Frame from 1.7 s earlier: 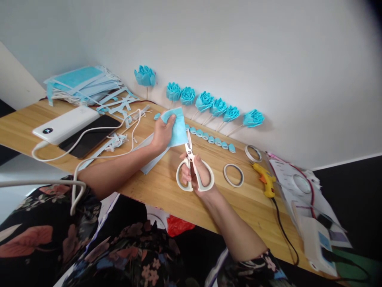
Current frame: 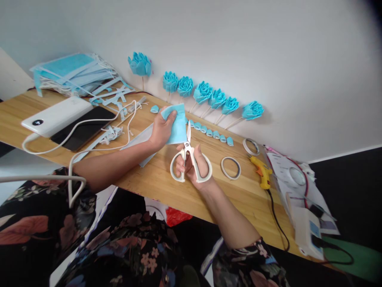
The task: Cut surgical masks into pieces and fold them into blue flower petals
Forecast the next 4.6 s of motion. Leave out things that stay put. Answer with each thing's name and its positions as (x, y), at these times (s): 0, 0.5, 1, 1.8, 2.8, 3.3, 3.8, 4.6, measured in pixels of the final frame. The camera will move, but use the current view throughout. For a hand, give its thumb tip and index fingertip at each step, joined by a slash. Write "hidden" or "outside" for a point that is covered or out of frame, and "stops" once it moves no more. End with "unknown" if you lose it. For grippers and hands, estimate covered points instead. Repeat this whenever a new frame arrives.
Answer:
white scissors: (189, 151) (190, 151) (189, 152) (188, 151) (189, 151) (193, 151) (196, 148) (197, 147)
left hand: (178, 109)/(174, 117) (176, 109)/(175, 114) (174, 110)/(175, 116) (174, 106)/(174, 115) (175, 106)/(173, 114) (179, 112)/(178, 118) (191, 125)/(187, 120) (191, 129)/(188, 103)
right hand: (197, 142)/(178, 149) (198, 142)/(182, 149) (194, 143)/(181, 150) (196, 141)/(177, 151) (198, 142)/(178, 151) (200, 140)/(182, 150) (203, 140)/(186, 147) (202, 142)/(184, 147)

